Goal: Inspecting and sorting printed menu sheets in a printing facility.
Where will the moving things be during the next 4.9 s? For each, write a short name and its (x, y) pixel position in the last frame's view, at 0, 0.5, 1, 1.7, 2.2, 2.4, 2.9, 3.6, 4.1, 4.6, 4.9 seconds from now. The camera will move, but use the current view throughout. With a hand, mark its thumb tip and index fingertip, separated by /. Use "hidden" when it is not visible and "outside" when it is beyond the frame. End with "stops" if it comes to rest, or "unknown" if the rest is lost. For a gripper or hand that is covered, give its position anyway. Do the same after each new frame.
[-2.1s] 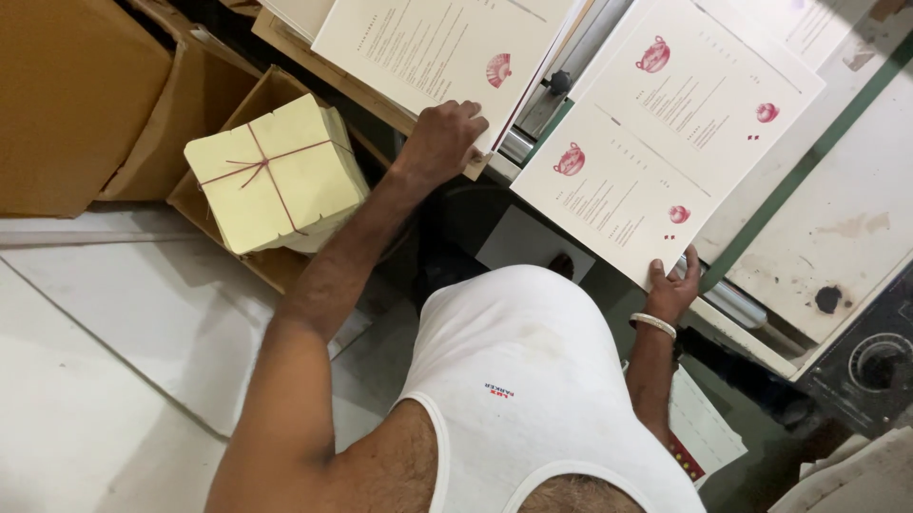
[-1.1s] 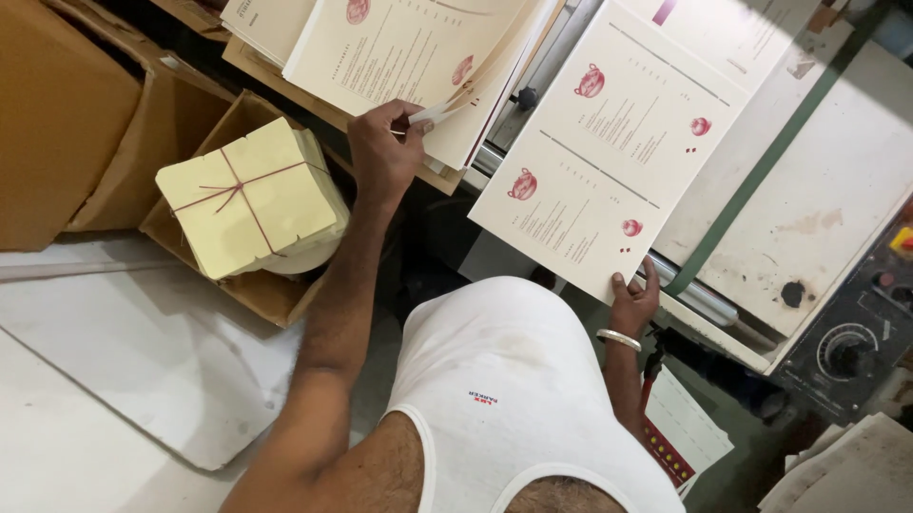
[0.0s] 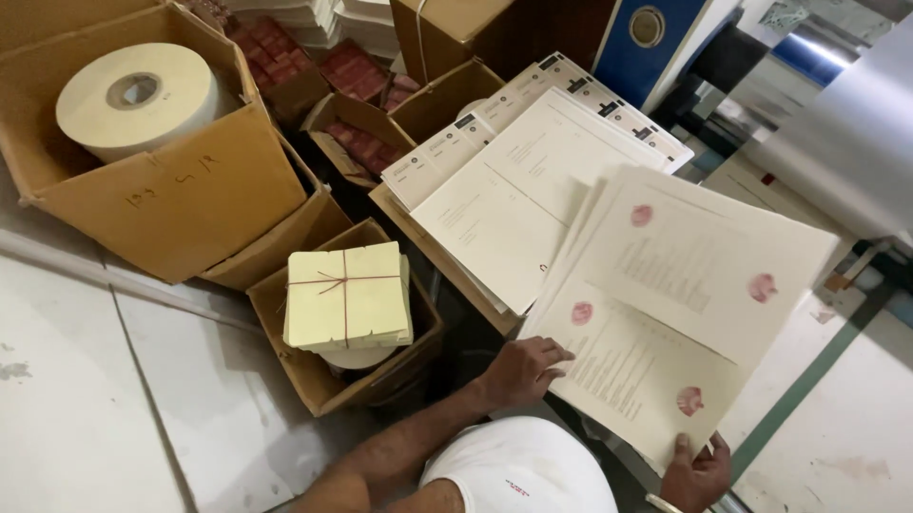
menu sheets with red fan pictures: (673, 306) (675, 354) (664, 339) (686, 334) (671, 344) (654, 351) (664, 332) (680, 340) (660, 346) (648, 337) (661, 316)
cream text menu sheets with small logos: (531, 197) (531, 197) (531, 197) (531, 197) (531, 197) (531, 197) (531, 197) (531, 197) (531, 197) (547, 220) (544, 220)
left hand: (560, 375)/(570, 357) (580, 394)/(594, 380) (569, 385)/(583, 373) (518, 296)/(534, 278) (527, 300)/(534, 281) (524, 300)/(535, 279) (531, 296)/(532, 275) (536, 300)/(535, 270) (538, 302)/(534, 270) (523, 282)/(527, 272) (526, 287)/(526, 277)
right hand: (680, 434)/(703, 426) (655, 473)/(676, 470) (654, 451)/(670, 446) (674, 449)/(694, 445) (660, 460)/(678, 455) (646, 477)/(664, 471) (662, 445)/(682, 441) (668, 448)/(704, 440) (648, 457)/(684, 445) (635, 459)/(671, 447) (660, 437)/(689, 429)

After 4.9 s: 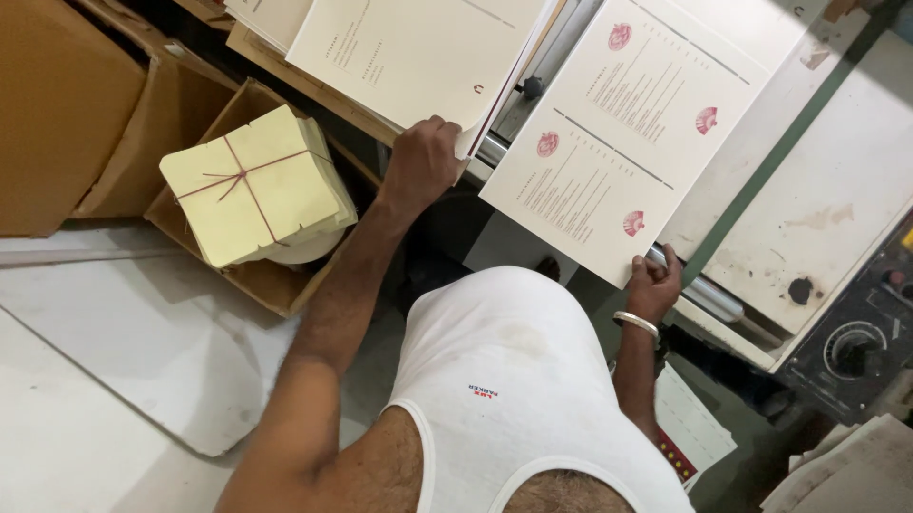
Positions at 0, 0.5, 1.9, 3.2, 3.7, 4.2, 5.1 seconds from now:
menu sheets with red fan pictures: (625, 131) (648, 98) (648, 98) hidden hidden hidden hidden
cream text menu sheets with small logos: (417, 57) (390, 62) (639, 166) (635, 157) (620, 156) (738, 25) (738, 25)
cream text menu sheets with small logos: hidden hidden (421, 70) (423, 47) (416, 46) (400, 33) (653, 162)
left hand: (459, 146)/(456, 133) (467, 137)/(474, 126) (565, 240)/(561, 233) (456, 104)/(455, 101) (440, 95)/(435, 87) (435, 85)/(438, 77) (540, 239)/(547, 226)
right hand: (634, 260)/(662, 245) (606, 202)/(621, 185) (631, 279)/(649, 269) (623, 276)/(658, 257) (619, 274)/(653, 255) (660, 237)/(691, 222) (643, 281)/(665, 271)

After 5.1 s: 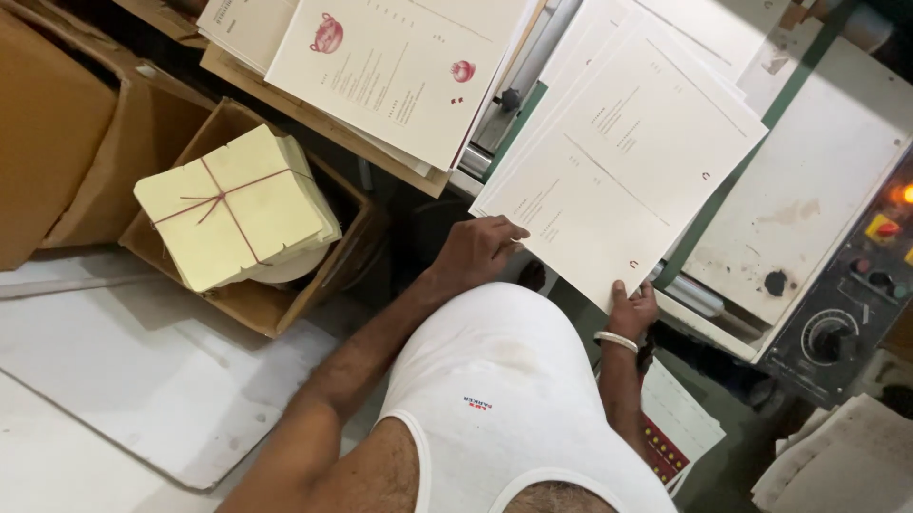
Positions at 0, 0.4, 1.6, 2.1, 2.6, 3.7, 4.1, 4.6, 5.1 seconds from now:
cream text menu sheets with small logos: (621, 168) (610, 192) (629, 174) (632, 167) (608, 177) (608, 157) (599, 157) (587, 157) (626, 126)
menu sheets with red teapot pictures: (399, 64) (399, 64) (399, 64) (399, 64) (399, 64) (399, 64) (407, 32) (410, 44) (312, 46)
left hand: (517, 247)/(524, 233) (516, 249)/(521, 238) (447, 189)/(455, 153) (460, 163)/(458, 140) (447, 158)/(450, 138) (439, 174)/(432, 159) (437, 151)/(445, 140) (422, 123)/(418, 115) (416, 136)/(427, 128)
right hand: (619, 283)/(640, 272) (601, 313)/(619, 300) (629, 281)/(644, 274) (627, 281)/(640, 271) (612, 287)/(627, 278) (616, 267)/(645, 248) (606, 268)/(635, 248) (601, 272)/(632, 252) (633, 235)/(664, 219)

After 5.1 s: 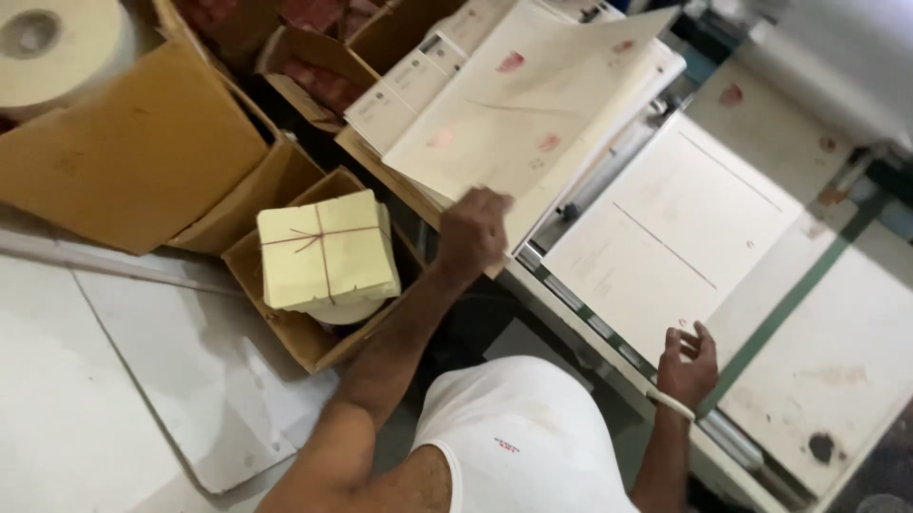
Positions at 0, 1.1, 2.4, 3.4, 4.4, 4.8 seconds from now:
menu sheets with red teapot pictures: (514, 114) (668, 276) (661, 265) (645, 280) (571, 300) (613, 280)
menu sheets with iced coffee pictures: hidden (511, 130) (511, 130) (511, 130) (511, 130) (505, 148)
left hand: (497, 204)/(508, 200) (520, 244)/(513, 210) (496, 258)/(505, 246) (502, 236)/(506, 235) (507, 263)/(501, 251) (510, 226)/(511, 226)
right hand: (672, 333)/(703, 324) (638, 398)/(654, 390) (659, 377)/(678, 372) (641, 401)/(657, 394) (645, 396)/(673, 382) (641, 402)/(670, 387)

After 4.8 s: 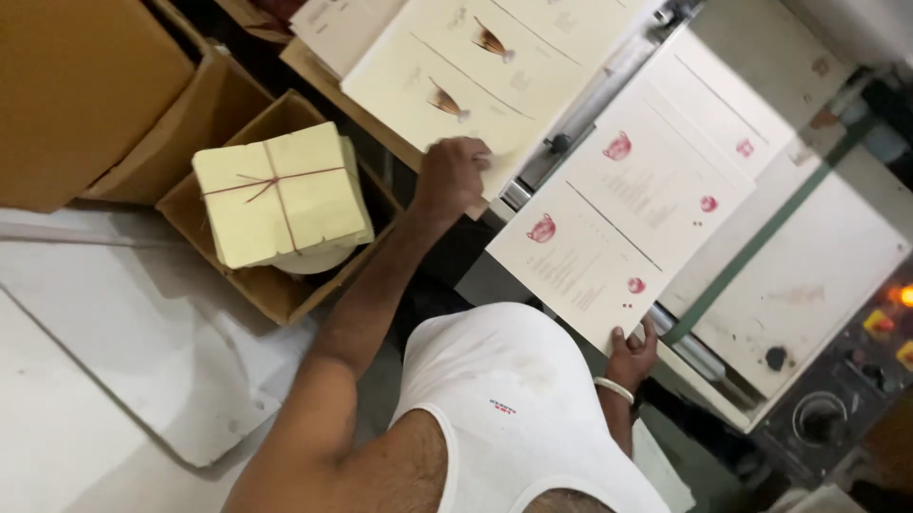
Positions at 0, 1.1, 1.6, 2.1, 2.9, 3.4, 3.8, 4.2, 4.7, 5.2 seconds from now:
menu sheets with red teapot pictures: (618, 221) (582, 203) (582, 203) (582, 203) (582, 203) hidden hidden hidden hidden hidden
menu sheets with iced coffee pictures: (478, 64) (466, 41) (545, 136) (635, 218) (645, 202) (656, 199) (646, 199) (628, 222) (642, 192) (630, 199)
drinks menu sheets with script headings: hidden hidden (465, 75) (465, 75) (465, 75) (465, 75) (465, 75) (465, 75) (472, 66) (473, 47)
left hand: (486, 159)/(487, 158) (453, 123)/(457, 118) (537, 291)/(532, 276) (539, 275)/(542, 270) (531, 261)/(531, 257) (461, 170)/(476, 154) (474, 186)/(471, 164) (472, 184)/(477, 159) (466, 163)/(471, 155) (465, 146)/(461, 141)
right hand: (615, 330)/(643, 314) (643, 285)/(669, 276) (596, 245)/(606, 230) (621, 320)/(635, 313) (629, 300)/(643, 294) (645, 300)/(668, 293) (629, 310)/(646, 303) (611, 330)/(630, 321) (625, 302)/(641, 297) (622, 309)/(654, 297)

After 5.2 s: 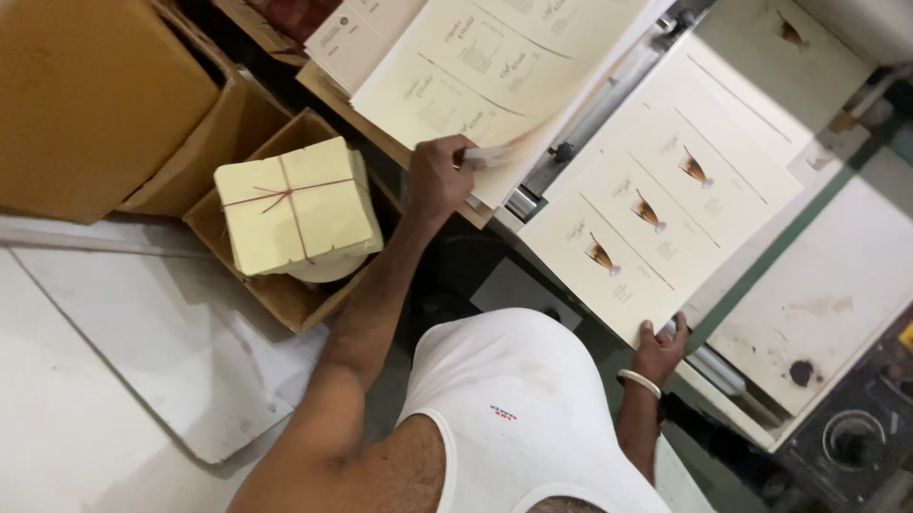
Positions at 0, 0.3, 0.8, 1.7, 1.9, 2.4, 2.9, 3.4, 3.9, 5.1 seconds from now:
menu sheets with iced coffee pictures: (653, 214) (654, 216) (627, 242) (676, 176) (676, 176) (676, 176) (676, 176) hidden hidden hidden
drinks menu sheets with script headings: (485, 71) (503, 85) (499, 95) (481, 99) (545, 132) (686, 192) (640, 247) (658, 219) (679, 212) (644, 220)
left hand: (483, 162)/(479, 157) (485, 158)/(479, 153) (479, 162)/(477, 155) (471, 143)/(469, 140) (549, 229)/(559, 224) (541, 323)/(537, 318) outside (605, 331)/(599, 319) (488, 201)/(496, 176) (492, 203)/(496, 193)
right hand: (647, 325)/(682, 313) (632, 329)/(666, 316) (610, 354)/(645, 338) (666, 298)/(696, 288) (624, 254)/(615, 238) (659, 324)/(683, 314) (622, 362)/(641, 355) (639, 336)/(655, 329) (671, 314)/(699, 308) (627, 335)/(647, 328)

